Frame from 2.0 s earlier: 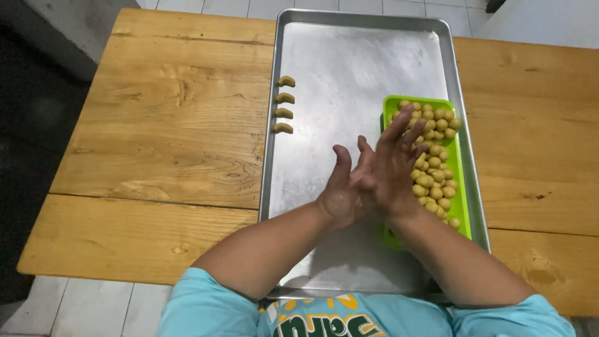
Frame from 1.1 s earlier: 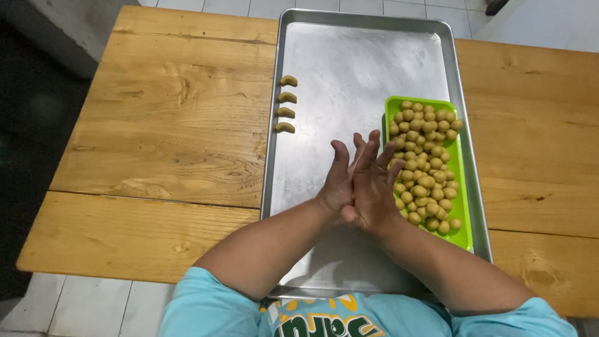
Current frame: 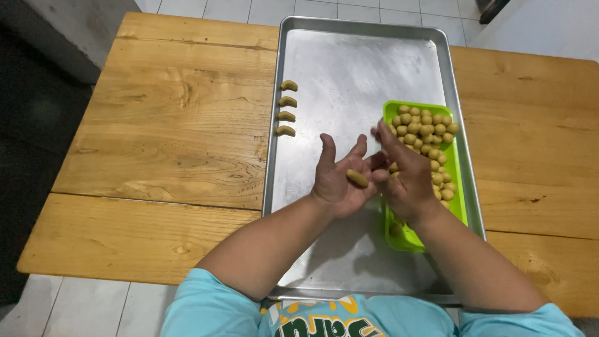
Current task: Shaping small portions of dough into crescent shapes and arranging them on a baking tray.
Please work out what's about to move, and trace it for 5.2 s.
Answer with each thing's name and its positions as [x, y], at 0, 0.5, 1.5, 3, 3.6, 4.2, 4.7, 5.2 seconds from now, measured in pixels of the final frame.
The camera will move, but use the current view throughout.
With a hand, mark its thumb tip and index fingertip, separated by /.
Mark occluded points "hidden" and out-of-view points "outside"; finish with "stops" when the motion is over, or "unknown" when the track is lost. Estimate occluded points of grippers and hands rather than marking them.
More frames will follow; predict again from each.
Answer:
small dough piece: [357, 178] [350, 184] [302, 158] [281, 146] stops
left hand: [311, 130]/[365, 134] [326, 129]/[347, 115] [259, 112]/[270, 103] [279, 147]/[279, 138] [374, 175]/[369, 167] [344, 139]/[359, 147] [305, 129]/[357, 140] [311, 133]/[369, 136]
right hand: [375, 182]/[381, 124] [354, 188]/[356, 177] [306, 160]/[312, 151] [315, 146]/[315, 138] [408, 146]/[414, 131] [381, 154]/[386, 141] [323, 215]/[329, 147] [354, 165]/[379, 113]

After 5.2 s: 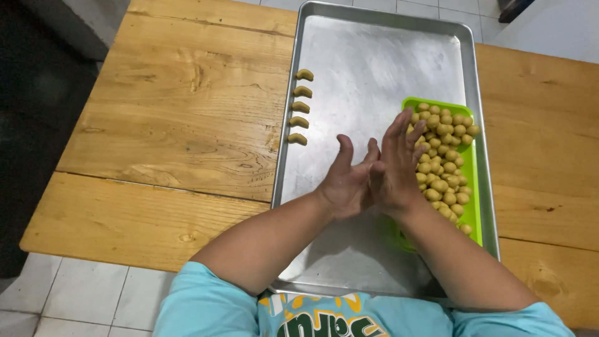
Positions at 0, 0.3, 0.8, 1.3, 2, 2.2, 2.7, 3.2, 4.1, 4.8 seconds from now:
left hand: [331, 130]/[390, 137] [325, 129]/[390, 135] [338, 128]/[408, 139] [340, 130]/[406, 139] [338, 130]/[394, 136] [336, 122]/[404, 133] [336, 140]/[394, 140] [336, 132]/[389, 123] [317, 131]/[366, 136] [372, 147]/[377, 143]
right hand: [374, 167]/[402, 113] [352, 195]/[382, 134] [359, 176]/[398, 118] [339, 232]/[364, 143] [356, 178]/[399, 123] [347, 209]/[377, 141] [373, 171]/[409, 111] [352, 173]/[395, 124] [369, 181]/[389, 134] [372, 190]/[368, 185]

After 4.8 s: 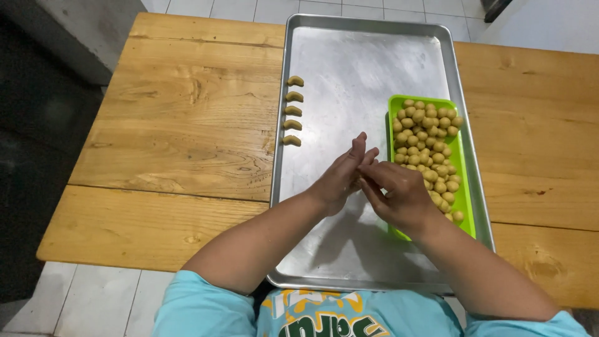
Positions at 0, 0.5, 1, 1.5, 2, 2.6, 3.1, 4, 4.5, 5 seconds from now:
small dough piece: [343, 170] [337, 173] [300, 153] [282, 153] [284, 153] [293, 151] stops
left hand: [355, 135]/[364, 135] [328, 135]/[337, 137] [292, 141]/[291, 136] [277, 155]/[280, 149] [278, 159]/[281, 152] [357, 186]/[349, 173] [392, 137]/[389, 147] [342, 127]/[394, 135] [337, 129]/[380, 130] [333, 132]/[395, 131]
right hand: [360, 177]/[356, 173] [338, 177]/[339, 173] [307, 160]/[310, 154] [290, 162]/[295, 148] [301, 163]/[301, 158] [409, 146]/[424, 142] [412, 145]/[419, 136] [358, 166]/[365, 124] [351, 220]/[363, 145] [378, 167]/[401, 105]

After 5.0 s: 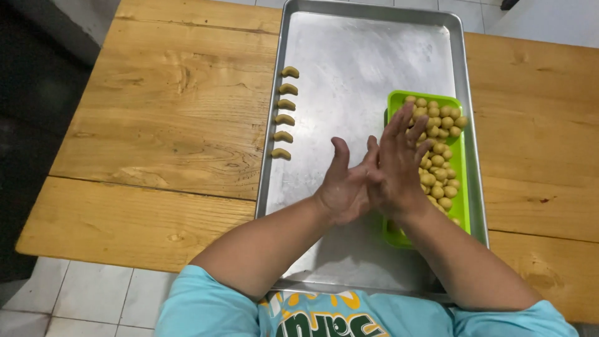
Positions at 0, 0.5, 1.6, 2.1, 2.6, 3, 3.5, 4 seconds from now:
left hand: [322, 140]/[393, 138] [333, 132]/[401, 136] [312, 152]/[389, 138] [318, 148]/[395, 131] [315, 177]/[376, 131] [323, 156]/[395, 134] [336, 222]/[380, 145] [316, 211]/[364, 150]
right hand: [370, 180]/[400, 110] [347, 195]/[383, 125] [361, 209]/[386, 132] [342, 186]/[376, 124] [317, 228]/[355, 150] [354, 202]/[390, 136] [346, 218]/[386, 142] [330, 220]/[366, 151]

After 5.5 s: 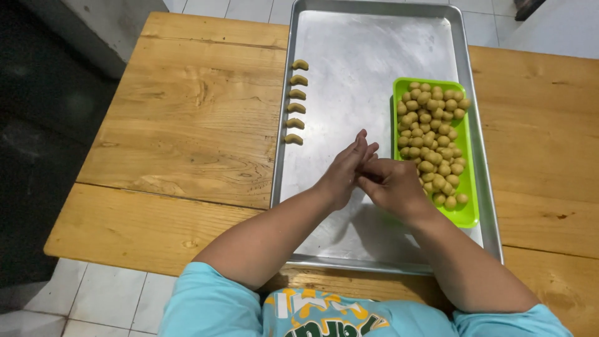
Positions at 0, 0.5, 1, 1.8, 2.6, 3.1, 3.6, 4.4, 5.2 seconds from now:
small dough piece: hidden [341, 168] [298, 152] [293, 154] stops
left hand: [363, 133]/[365, 132] [304, 113]/[312, 107] [269, 108]/[275, 99] [280, 114]/[285, 106] [283, 116]/[286, 110] [290, 121]/[282, 108] [292, 137]/[277, 108] [284, 138]/[275, 107] [297, 138]/[281, 101]
right hand: [356, 179]/[357, 172] [336, 174]/[343, 163] [295, 153]/[299, 148] [324, 246]/[324, 240] [325, 258]/[317, 255] [360, 212]/[360, 197] [472, 151]/[476, 144] [480, 159]/[487, 151] [424, 149]/[431, 145]

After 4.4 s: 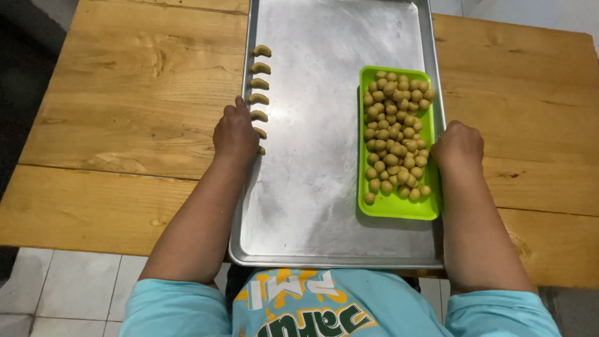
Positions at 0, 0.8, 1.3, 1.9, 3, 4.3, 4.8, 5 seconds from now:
left hand: [248, 133]/[237, 100] [262, 133]/[242, 95] [279, 93]/[339, 100] [267, 123]/[320, 61] [260, 90]/[342, 86] [270, 82]/[349, 75] [256, 91]/[332, 87] [262, 94]/[324, 84]
right hand: [445, 147]/[452, 139] [390, 141]/[397, 137] [307, 134]/[300, 89] [292, 131]/[329, 83] [301, 139]/[345, 82] [299, 123]/[342, 87] [278, 185]/[307, 105] [291, 124]/[342, 70]

